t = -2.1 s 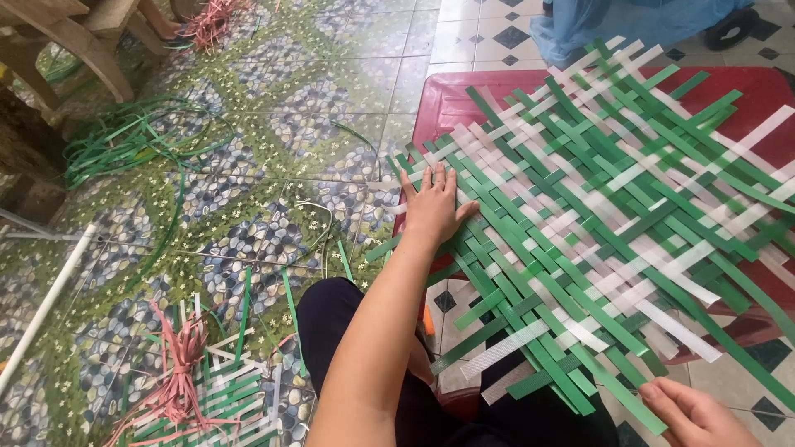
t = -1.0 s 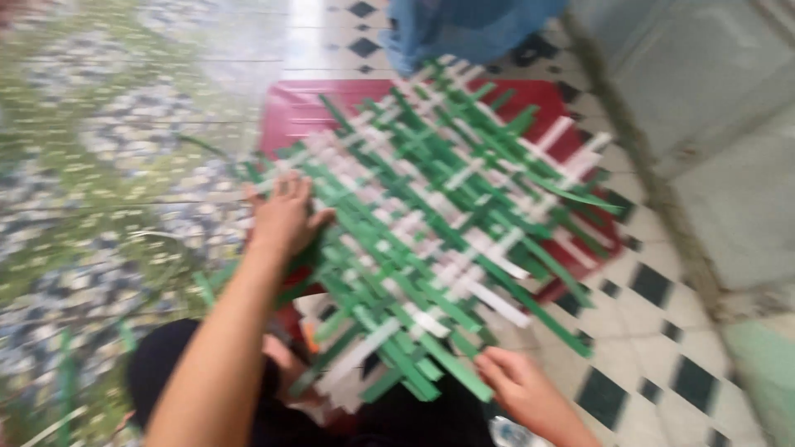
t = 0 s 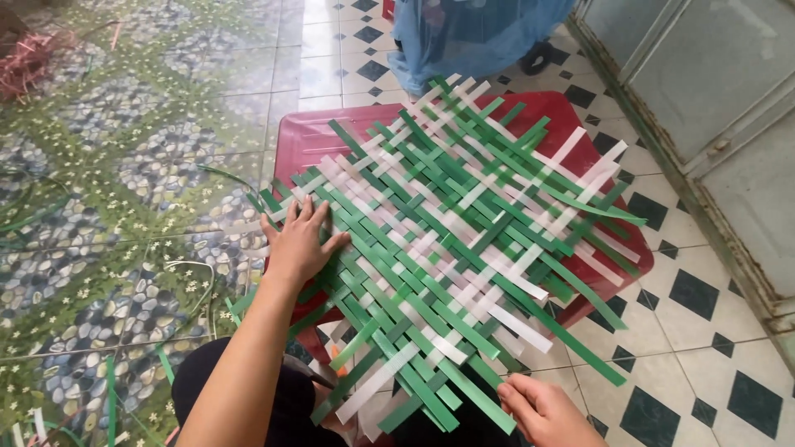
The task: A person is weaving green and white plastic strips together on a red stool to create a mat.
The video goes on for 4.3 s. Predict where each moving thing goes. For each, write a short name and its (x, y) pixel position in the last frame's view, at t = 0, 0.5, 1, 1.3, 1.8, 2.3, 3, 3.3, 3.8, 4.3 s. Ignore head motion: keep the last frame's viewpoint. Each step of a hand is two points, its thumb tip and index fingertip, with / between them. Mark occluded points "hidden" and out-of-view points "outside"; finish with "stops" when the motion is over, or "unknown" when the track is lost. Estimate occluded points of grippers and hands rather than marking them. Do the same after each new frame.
green and white woven mat: (432, 242) (442, 242) (444, 250) stops
long green plastic strip: (478, 365) (460, 373) (459, 381) (464, 380) (460, 378) (459, 384) stops
left hand: (348, 233)/(327, 200) (368, 225)/(340, 191) (373, 230)/(343, 193) (368, 230)/(342, 200) (366, 231)/(340, 200) (356, 226)/(323, 198) (355, 226)/(330, 200) (351, 224)/(333, 197) (351, 227)/(319, 197) (357, 226)/(332, 200)
right hand: (499, 383)/(510, 413) (476, 397)/(483, 418) (476, 413)/(480, 434) (480, 411)/(485, 432) (472, 405)/(478, 430) (476, 420)/(482, 446) (477, 414)/(486, 442) (477, 418)/outside (478, 412)/(487, 434) (486, 418)/(481, 439)

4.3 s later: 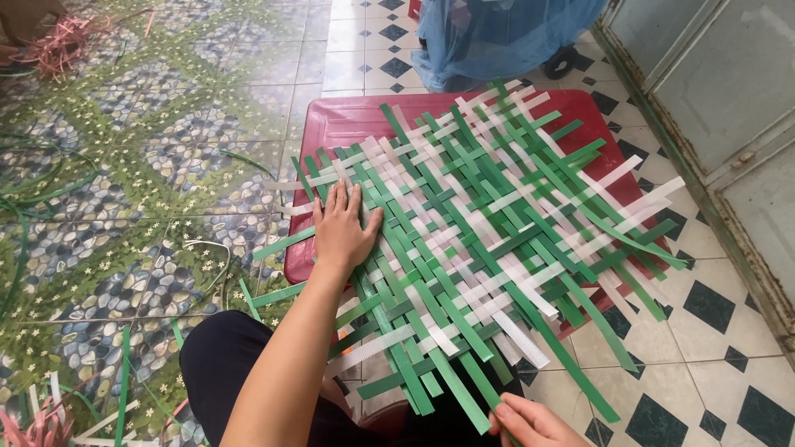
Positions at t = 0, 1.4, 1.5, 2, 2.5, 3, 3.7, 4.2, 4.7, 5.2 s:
long green plastic strip: (475, 370) (482, 378) (481, 378) (484, 383) (484, 387) (484, 385) (483, 379) (484, 381) (484, 382) (488, 397)
left hand: (381, 209)/(357, 183) (386, 211)/(357, 185) (386, 211)/(358, 184) (386, 212)/(358, 184) (386, 211)/(361, 180) (383, 211)/(364, 183) (381, 208)/(360, 182) (379, 207)/(360, 182) (385, 209)/(360, 175) (398, 219)/(381, 200)
right hand: (497, 403)/(491, 422) (508, 415)/(517, 434) (506, 416)/(512, 438) (532, 381)/(503, 427) (562, 377)/(504, 410) (496, 413)/outside (493, 408)/outside (492, 412)/outside (495, 415)/outside (538, 384)/(534, 396)

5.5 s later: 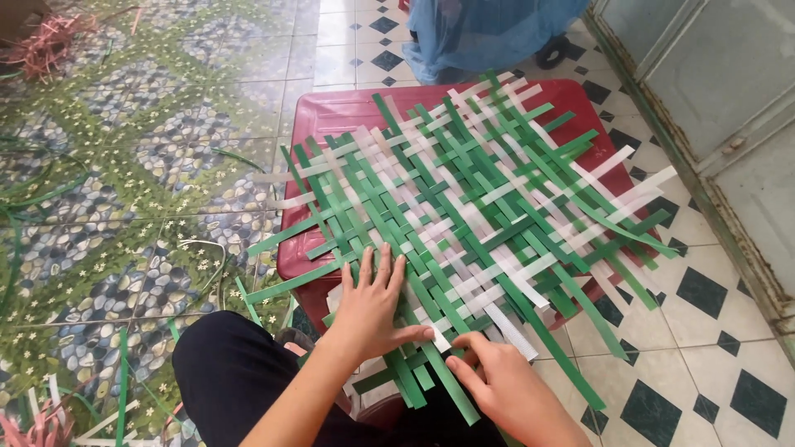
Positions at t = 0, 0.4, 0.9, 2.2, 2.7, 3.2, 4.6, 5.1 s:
green and white woven mat: (460, 223) (466, 211) (462, 203) (457, 186) (455, 177) stops
long green plastic strip: (470, 366) (462, 363) (455, 359) (441, 341) (443, 341) (441, 336) stops
left hand: (435, 333)/(402, 254) (429, 310)/(400, 228) (421, 304)/(397, 221) (411, 291)/(398, 213) (404, 274)/(401, 220) (406, 282)/(396, 221) (424, 147)/(403, 139) (414, 154)/(400, 137)
right hand: (449, 360)/(451, 355) (482, 354)/(482, 369) (454, 328)/(431, 325) (450, 300)/(431, 310) (448, 292)/(446, 303) (442, 287)/(438, 293) (453, 175)/(457, 155) (453, 177)/(453, 158)

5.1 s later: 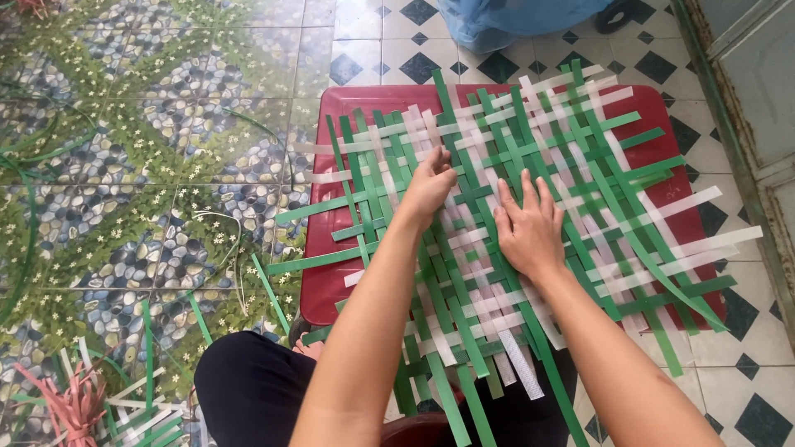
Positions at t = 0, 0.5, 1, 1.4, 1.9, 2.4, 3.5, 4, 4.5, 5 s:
left hand: (454, 179)/(438, 150) (439, 222)/(423, 178) (410, 206)/(388, 172) (420, 202)/(376, 170) (425, 209)/(384, 173) (424, 207)/(384, 173) (422, 207)/(385, 173) (422, 207)/(385, 173) (421, 206)/(384, 173) (422, 208)/(397, 207)
right hand: (497, 211)/(498, 186) (489, 204)/(522, 176) (492, 204)/(539, 178) (487, 207)/(536, 180) (486, 207)/(539, 178) (486, 205)/(541, 175) (486, 204)/(541, 177) (486, 207)/(537, 181) (494, 206)/(531, 187) (492, 212)/(518, 235)

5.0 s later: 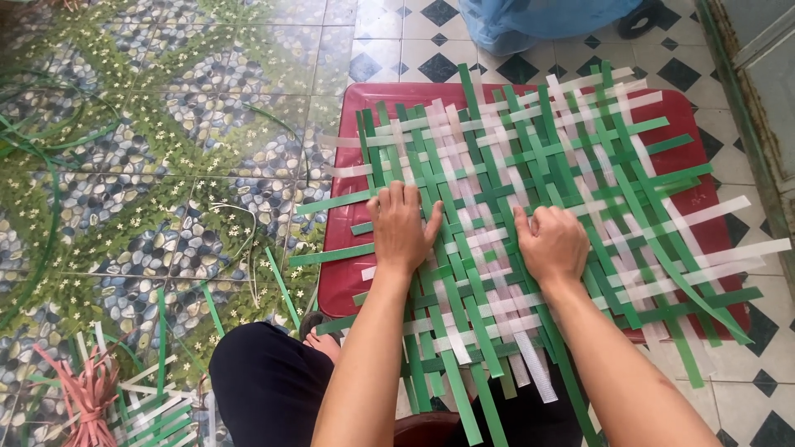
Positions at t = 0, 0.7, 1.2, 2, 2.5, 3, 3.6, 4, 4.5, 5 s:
green and white woven mat: (522, 220) (522, 220) (522, 220) (519, 236) (524, 244) stops
long green plastic strip: (487, 400) (487, 400) (493, 401) (491, 406) (490, 415) stops
left hand: (442, 208)/(416, 206) (457, 277)/(447, 252) (468, 344)/(457, 274) (462, 362)/(455, 278) stops
right hand: (512, 215)/(538, 239) (523, 444)/outside (509, 436)/outside (484, 400)/(479, 425) (522, 430)/outside (486, 443)/outside (484, 435)/outside (479, 420)/outside (481, 419)/outside (490, 441)/outside

